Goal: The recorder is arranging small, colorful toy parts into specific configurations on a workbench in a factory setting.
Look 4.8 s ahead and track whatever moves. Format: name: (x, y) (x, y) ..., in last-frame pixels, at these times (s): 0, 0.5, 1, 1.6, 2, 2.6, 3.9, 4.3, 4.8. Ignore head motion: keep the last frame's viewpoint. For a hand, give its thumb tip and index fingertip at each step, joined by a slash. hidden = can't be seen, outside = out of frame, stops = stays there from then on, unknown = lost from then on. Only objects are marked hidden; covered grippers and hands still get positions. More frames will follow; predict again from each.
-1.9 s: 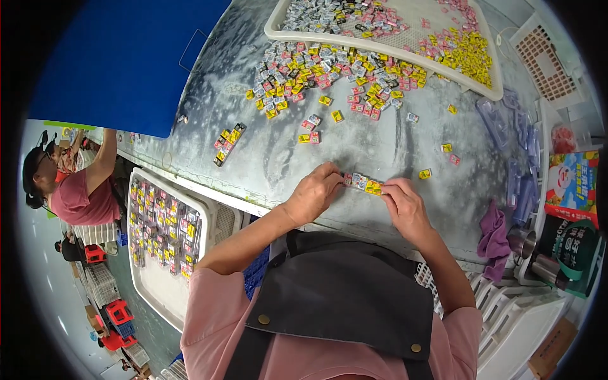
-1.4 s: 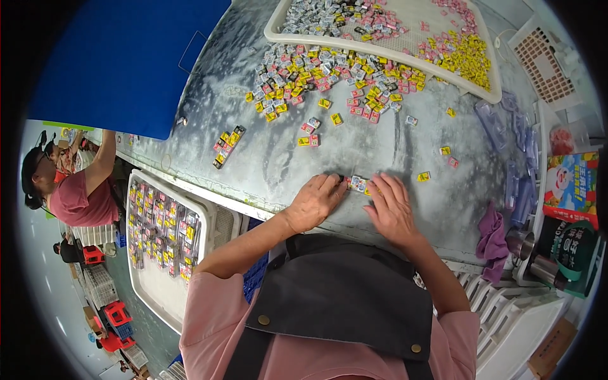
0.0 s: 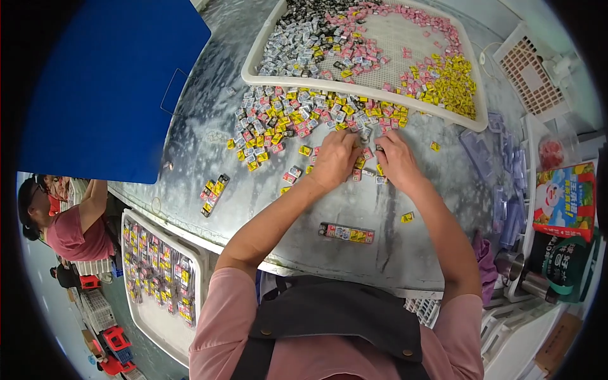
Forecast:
clear blister pack with pink, white and yellow pieces: (347, 233) (347, 233) (347, 233) (347, 233) (347, 233) (347, 233) (347, 233) (340, 246) (213, 219)
yellow and pink toy pieces: hidden hidden (341, 210) hidden hidden hidden (337, 246) (314, 263) (180, 231)
black and white toy pieces: hidden (367, 135) (375, 201) (344, 232) (352, 243) (349, 247) (349, 244) (330, 259) (196, 222)
left hand: (358, 151)/(358, 138) (348, 148)/(351, 132) (341, 214)/(342, 200) (330, 243)/(337, 234) (338, 261)/(345, 250) (337, 265)/(345, 254) (300, 250)/(297, 240) (285, 267)/(287, 266) (180, 254)/(185, 254)
right hand: (379, 151)/(377, 141) (368, 143)/(365, 132) (374, 207)/(376, 193) (348, 241)/(345, 230) (355, 255)/(355, 247) (354, 262)/(352, 256) (376, 265)/(379, 256) (350, 276)/(352, 275) (207, 221)/(213, 221)

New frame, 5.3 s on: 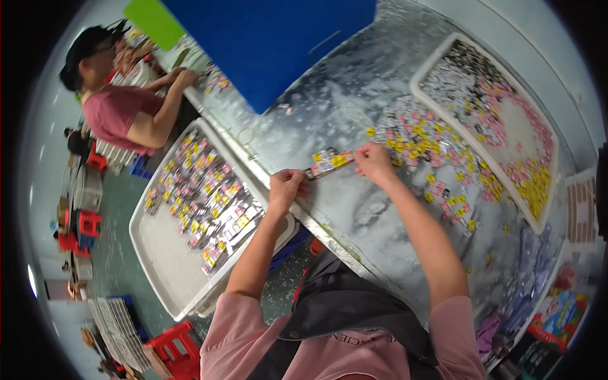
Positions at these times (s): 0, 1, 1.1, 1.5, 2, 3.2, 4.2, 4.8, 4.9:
clear plastic blister tray: hidden hidden hidden hidden (538, 276) (534, 275) (492, 268) (487, 272) (487, 272)
left hand: (301, 170)/(304, 174) (473, 214)/(474, 197) (474, 216)/(476, 199) (479, 217)/(480, 200) (477, 216)/(478, 199) (474, 216)/(479, 199) (497, 258)/(495, 249) (490, 259)/(494, 262) (490, 260)/(492, 262)
right hand: (353, 153)/(356, 156) (530, 277)/(536, 277) (529, 282)/(533, 283) (531, 280)/(534, 281) (531, 285)/(532, 283) (531, 279)/(530, 280) (484, 279)/(484, 280) (470, 289)/(478, 283) (472, 287)/(478, 282)

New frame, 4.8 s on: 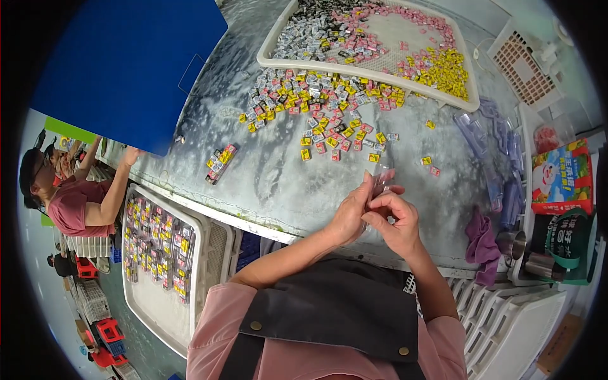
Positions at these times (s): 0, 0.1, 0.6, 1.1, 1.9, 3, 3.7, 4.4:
clear plastic blister tray: (379, 190) (381, 190) (380, 195) (379, 197) (384, 195) (403, 201) (373, 233) (341, 199)
left hand: (364, 172)/(393, 174) (366, 174)/(393, 175) (372, 174)/(396, 176) (373, 176)/(394, 174) (377, 176)/(397, 175) (415, 218)/(422, 188) (387, 236)/(394, 213) (305, 193)/(302, 183)
right hand: (362, 218)/(372, 208) (364, 216)/(373, 206) (381, 199)/(383, 191) (373, 208)/(382, 197) (375, 210)/(385, 199) (412, 208)/(407, 206) (394, 231)/(386, 233) (432, 180)/(445, 162)

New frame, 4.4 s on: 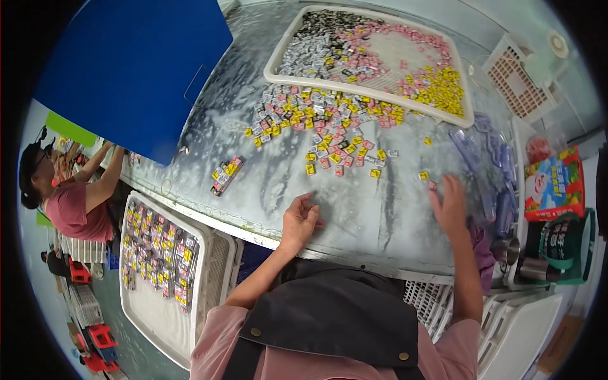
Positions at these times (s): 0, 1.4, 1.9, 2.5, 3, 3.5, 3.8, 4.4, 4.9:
small yellow toy piece: (375, 173) (375, 173) (370, 163) (368, 161) (366, 160) (366, 166) (365, 162) (365, 159) (364, 157)
left hand: (316, 206)/(313, 197) (343, 158)/(336, 137) (342, 158)/(345, 141) (338, 142)/(334, 120) (332, 152)/(332, 134) (341, 153)/(344, 140) (325, 152)/(325, 135) (345, 150)/(351, 136) (343, 155)/(347, 139)
right hand: (433, 195)/(445, 178) (362, 194)/(365, 181) (369, 157)/(371, 149) (354, 145)/(354, 130) (364, 159)/(363, 143) (361, 160)/(366, 152) (360, 159)/(366, 146) (361, 152)/(363, 140) (361, 157)/(361, 143)

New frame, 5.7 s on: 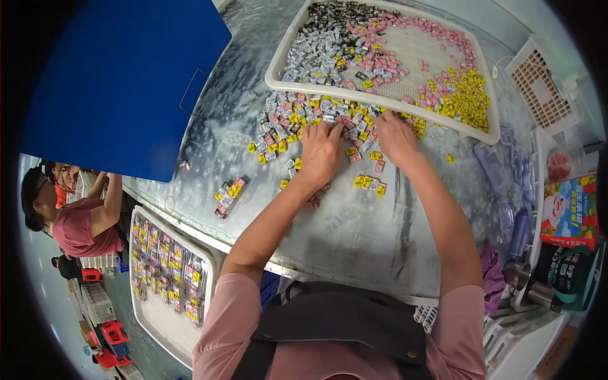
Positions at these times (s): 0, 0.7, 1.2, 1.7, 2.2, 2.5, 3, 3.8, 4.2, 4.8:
row of yellow, white and black toy pieces: (370, 184) (370, 184) (370, 184) (373, 186) (376, 185) (377, 191) (377, 191) (377, 191) (385, 195) (378, 197)
left hand: (338, 141)/(341, 128) (339, 164)/(343, 155) (340, 165)/(346, 155) (353, 195)/(359, 174) (363, 187)/(367, 174) (381, 123)/(381, 116) (389, 123)/(388, 121) (366, 204)/(371, 184) (376, 207)/(381, 185) (366, 205)/(373, 193)
right hand: (381, 129)/(378, 124) (397, 181)/(397, 177) (393, 202)/(394, 186) (385, 200)/(386, 181) (384, 196)/(385, 182) (397, 172)/(399, 166) (406, 169)/(403, 164) (407, 201)/(411, 191) (395, 205)/(397, 187) (388, 208)/(389, 195)

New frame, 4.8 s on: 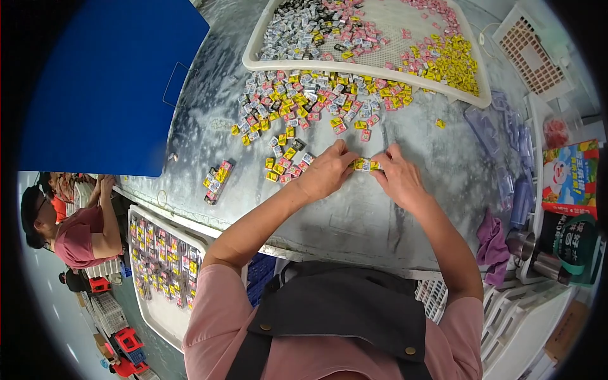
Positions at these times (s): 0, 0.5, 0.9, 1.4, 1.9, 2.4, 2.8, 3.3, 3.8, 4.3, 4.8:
clear plastic blister tray: (358, 227) (358, 227) (358, 227) (358, 227) (355, 233) (358, 235) (359, 234) (353, 240) stops
row of yellow, white and black toy pieces: (365, 164) (368, 170) (363, 206) (359, 232) (355, 235) (358, 237) (359, 235) (352, 240) stops
pink and white toy pieces: hidden hidden hidden hidden hidden hidden (307, 169) (307, 169) (307, 172) (347, 178) (357, 177)
left hand: (351, 173)/(358, 159) (354, 177)/(361, 165) (348, 214)/(356, 201) (342, 238)/(351, 225) (334, 243)/(343, 228) (331, 247)/(338, 233) (335, 248)/(344, 231) (341, 255)/(348, 237) (299, 208)/(297, 191) (306, 205)/(310, 193) (313, 138)/(313, 133)
right hand: (375, 174)/(375, 161) (376, 180)/(377, 168) (374, 218)/(374, 206) (369, 241)/(371, 234) (368, 246)/(369, 240) (380, 246)/(380, 239) (378, 252)/(378, 241) (358, 260)/(355, 247) (319, 197)/(304, 183) (339, 195)/(336, 186) (354, 190)/(353, 179)

